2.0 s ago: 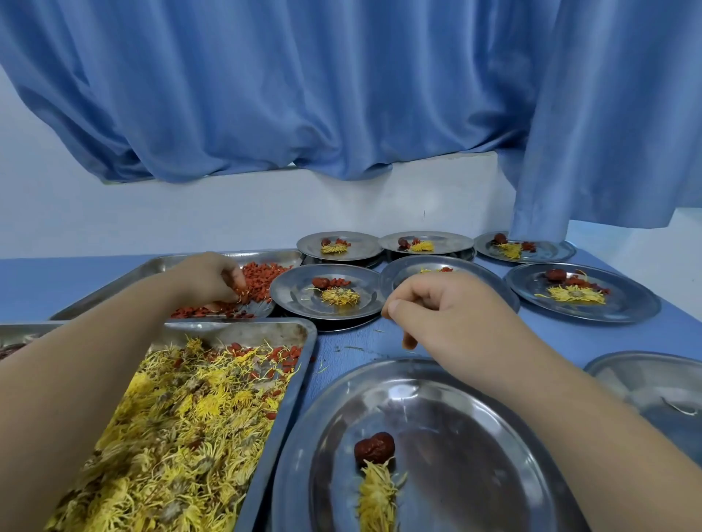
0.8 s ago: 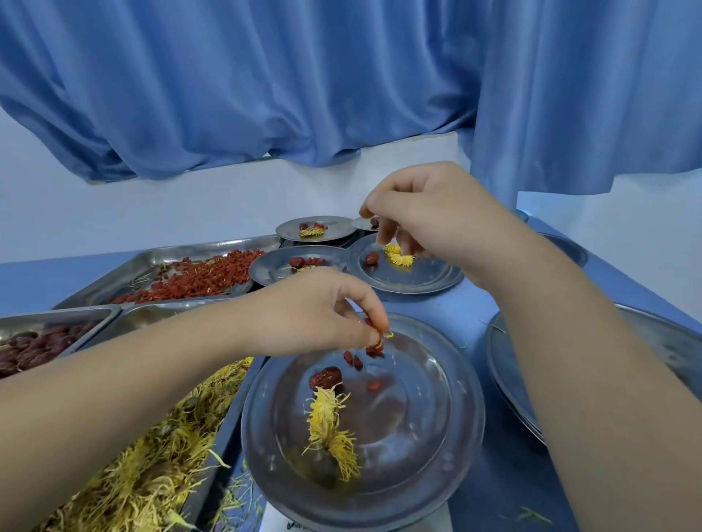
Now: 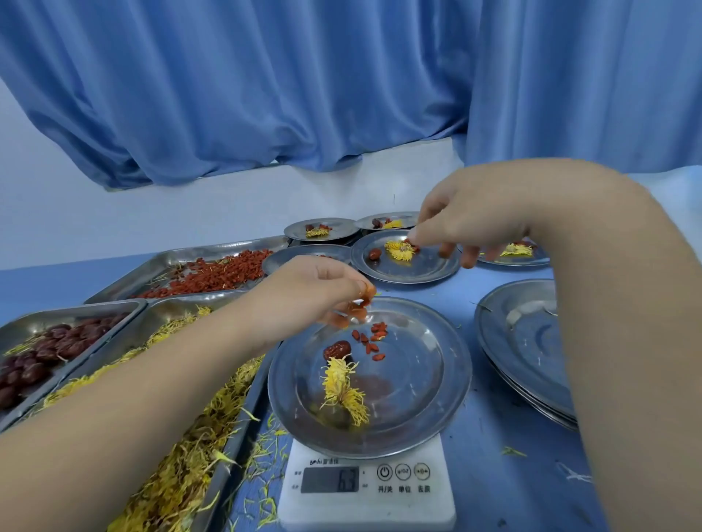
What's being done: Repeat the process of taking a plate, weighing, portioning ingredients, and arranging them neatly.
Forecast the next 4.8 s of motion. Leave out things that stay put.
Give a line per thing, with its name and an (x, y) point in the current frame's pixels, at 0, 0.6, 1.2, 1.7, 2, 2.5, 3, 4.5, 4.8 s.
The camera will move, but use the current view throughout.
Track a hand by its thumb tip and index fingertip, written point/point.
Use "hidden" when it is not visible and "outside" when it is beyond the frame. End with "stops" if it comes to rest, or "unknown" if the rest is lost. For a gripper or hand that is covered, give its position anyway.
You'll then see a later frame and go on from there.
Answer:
round steel plate: (370, 377) (370, 377) (369, 372) (396, 319) (474, 217) (515, 217) (500, 235) (504, 248) (504, 248)
round steel plate: (540, 346) (540, 346) (540, 346) (540, 346) (540, 346) (540, 346) (540, 346) (592, 360) (598, 356)
left hand: (365, 285)/(378, 295) (350, 295)/(367, 288) (244, 316)/(263, 299) (155, 323)/(218, 289) (215, 315)/(289, 285) (250, 311)/(310, 285) (222, 317)/(292, 278) (224, 335)/(286, 309) (215, 339)/(277, 310)
right hand: (405, 234)/(424, 246) (454, 367)/(459, 377) (449, 385)/(458, 387) (486, 328)/(498, 314) (553, 231)/(559, 219) (565, 234)/(563, 222) (537, 247)/(537, 243) (573, 413)/(608, 432) (566, 392)/(567, 401)

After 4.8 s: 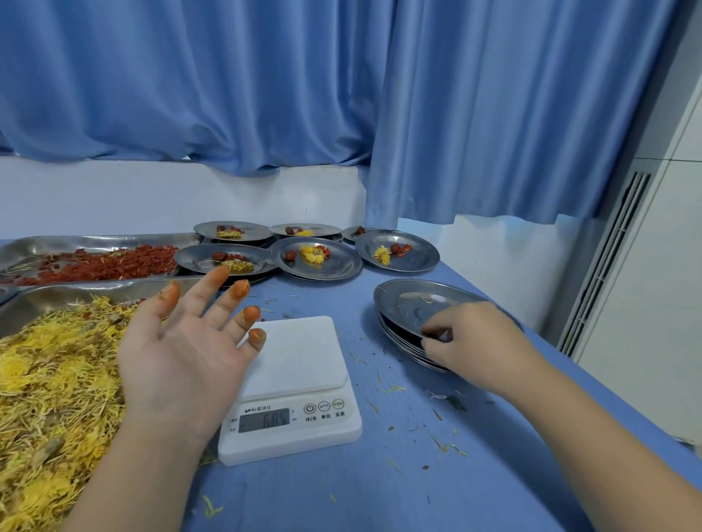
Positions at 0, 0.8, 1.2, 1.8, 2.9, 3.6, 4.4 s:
round steel plate: (448, 310) (340, 318) (310, 335) (293, 334) (298, 332) stops
left hand: (186, 287)/(237, 271) (117, 300)/(157, 279) (127, 292)/(165, 276) (138, 290)/(174, 278) (234, 287)/(250, 285) (61, 282)/(79, 272) (81, 366)/(109, 344)
right hand: (430, 339)/(431, 346) (381, 340)/(378, 351) (355, 359)/(345, 368) (327, 377)/(332, 381) (328, 414)/(341, 416) (263, 399)/(312, 415) (256, 420)/(306, 425)

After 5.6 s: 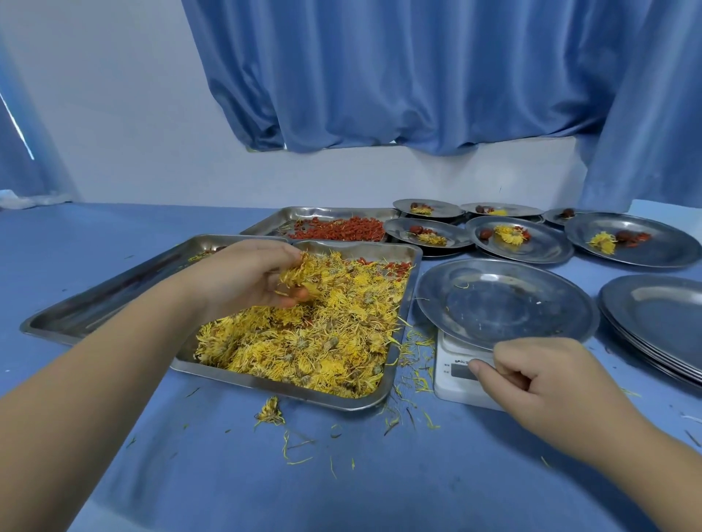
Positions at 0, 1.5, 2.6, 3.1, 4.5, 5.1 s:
dried yellow chrysanthemum clump: (297, 275) (483, 299) stops
dried red date: hidden hidden (229, 270) (410, 280) (518, 329) (518, 329)
left hand: (305, 258)/(308, 265) (366, 239)/(378, 239) (237, 276)/(246, 268) (415, 278)/(422, 275) (356, 227)/(354, 231) (364, 239)/(360, 245)
right hand: (471, 365)/(534, 384) (416, 289)/(460, 325) (417, 305)/(407, 313) (533, 261)/(525, 255) (477, 202)/(470, 213) (458, 210)/(453, 222)

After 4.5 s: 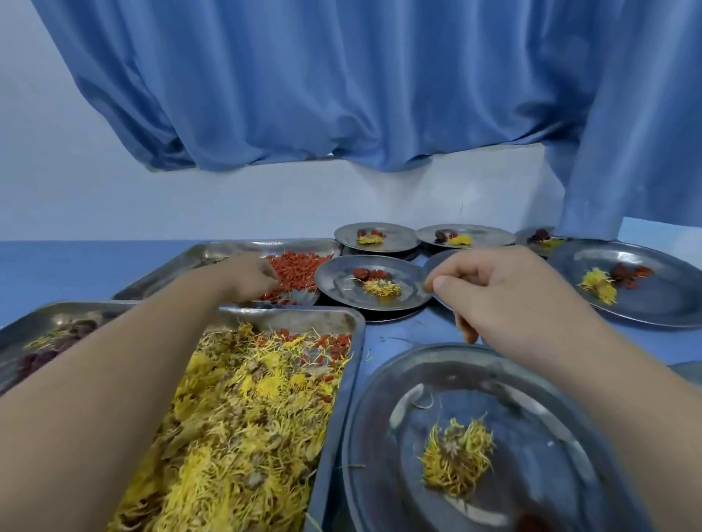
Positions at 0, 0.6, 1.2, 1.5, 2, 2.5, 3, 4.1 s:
pinch of red goji berries: hidden hidden hidden (289, 291) (285, 287) (352, 289) (529, 414) (554, 484)
left hand: (276, 281)/(276, 284) (291, 295)/(285, 302) (285, 292)/(289, 297) (282, 285)/(289, 288) (283, 285)/(289, 280) (352, 291)/(350, 271) (518, 413)/(546, 397) (533, 377)/(582, 387)
right hand: (435, 274)/(425, 296) (405, 292)/(398, 312) (429, 278)/(416, 297) (432, 275)/(419, 296) (434, 275)/(420, 298) (468, 236)/(450, 256) (645, 292)/(622, 320) outside/(669, 513)

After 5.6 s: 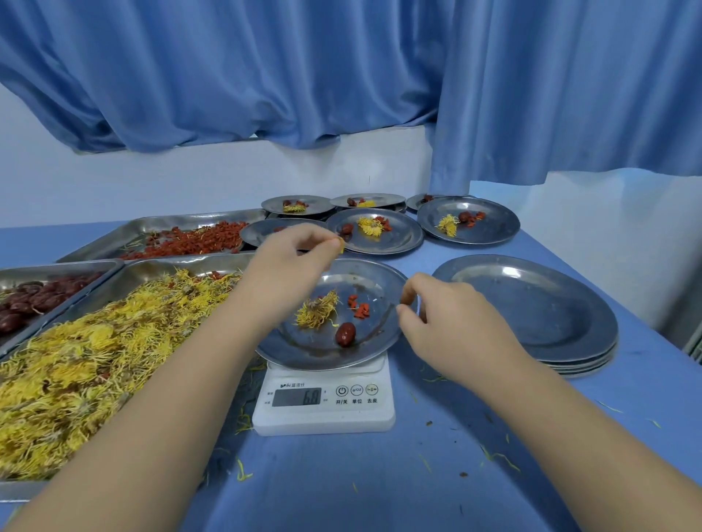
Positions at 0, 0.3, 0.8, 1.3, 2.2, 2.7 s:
round steel plate: (335, 314) (335, 314) (336, 305) (347, 202) (358, 222) (355, 226)
left hand: (340, 236)/(346, 243) (243, 246)/(261, 247) (222, 253)/(235, 250) (220, 251)/(241, 252) (209, 253)/(221, 251) (227, 253)/(243, 252)
right hand: (399, 300)/(405, 306) (405, 312)/(410, 317) (410, 308)/(418, 305) (406, 215)/(402, 208) (384, 241)/(396, 231) (377, 240)/(380, 233)

